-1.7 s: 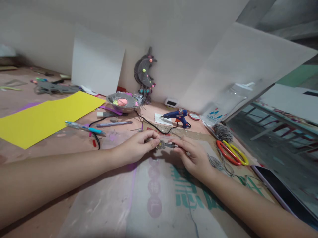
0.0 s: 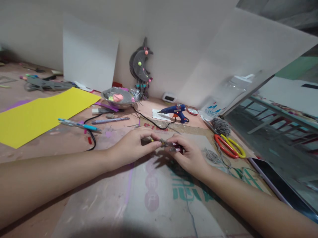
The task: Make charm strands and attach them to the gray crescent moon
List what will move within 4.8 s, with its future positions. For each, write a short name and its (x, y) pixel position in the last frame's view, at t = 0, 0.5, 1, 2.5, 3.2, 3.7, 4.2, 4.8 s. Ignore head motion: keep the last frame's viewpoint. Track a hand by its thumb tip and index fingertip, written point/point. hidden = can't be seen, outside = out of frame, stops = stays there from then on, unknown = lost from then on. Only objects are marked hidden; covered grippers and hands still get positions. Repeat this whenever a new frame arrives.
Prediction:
gray flower charm strand: (162, 143) (159, 140) (159, 142) (156, 133) (157, 135) stops
small metal thread snips: (176, 148) (170, 141) (170, 141) (170, 134) (171, 137) (172, 135) (171, 136) (169, 136)
left hand: (160, 143)/(160, 144) (155, 139)/(156, 141) (156, 142)/(154, 142) (155, 134)/(158, 135) (154, 136)/(155, 138) (155, 136)/(156, 139) (156, 134)/(153, 139) (156, 134)/(153, 140)
right hand: (167, 147)/(166, 146) (171, 142)/(164, 135) (169, 143)/(163, 138) (173, 136)/(168, 130) (173, 139)/(168, 133) (174, 138)/(168, 133) (173, 140)/(168, 134) (172, 140)/(167, 134)

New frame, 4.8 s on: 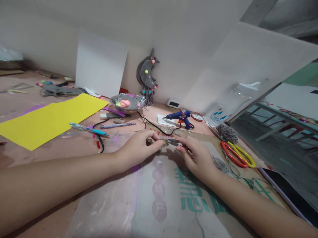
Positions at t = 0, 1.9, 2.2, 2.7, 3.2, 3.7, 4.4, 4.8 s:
small metal thread snips: (176, 143) (198, 140) (187, 141) (180, 144) (179, 148) (180, 147) (173, 141) (172, 141)
right hand: (178, 147)/(173, 140) (203, 143)/(198, 140) (180, 143)/(179, 140) (167, 142)/(170, 148) (166, 145)/(168, 151) (167, 145)/(169, 151) (179, 146)/(171, 135) (178, 143)/(172, 137)

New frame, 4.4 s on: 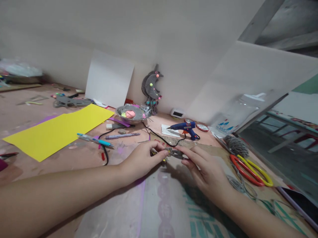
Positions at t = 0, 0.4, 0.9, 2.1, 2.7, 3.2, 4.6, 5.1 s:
gray flower charm strand: (167, 153) (167, 154) (168, 155) (167, 155) (167, 154) (172, 160) (168, 155) (168, 155)
small metal thread snips: (179, 155) (177, 154) (178, 155) (177, 154) (178, 154) (185, 166) (178, 155) (177, 155)
left hand: (169, 151)/(166, 156) (168, 153)/(168, 157) (168, 154)/(167, 159) (167, 154)/(167, 159) (166, 153)/(166, 157) (170, 159)/(170, 162) (166, 154)/(163, 158) (166, 155)/(164, 159)
right hand: (185, 160)/(176, 148) (184, 157)/(177, 150) (184, 157)/(178, 151) (184, 157)/(177, 150) (183, 158)/(176, 149) (177, 164)/(175, 166) (183, 159)/(175, 146) (181, 159)/(173, 149)

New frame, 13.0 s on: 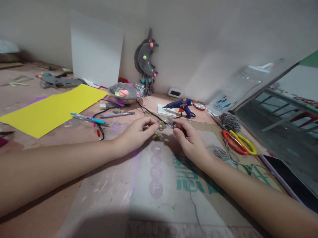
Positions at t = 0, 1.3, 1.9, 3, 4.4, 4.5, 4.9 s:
small metal thread snips: (174, 126) (169, 130) stops
right hand: (175, 128)/(171, 122) (171, 132)/(165, 127) stops

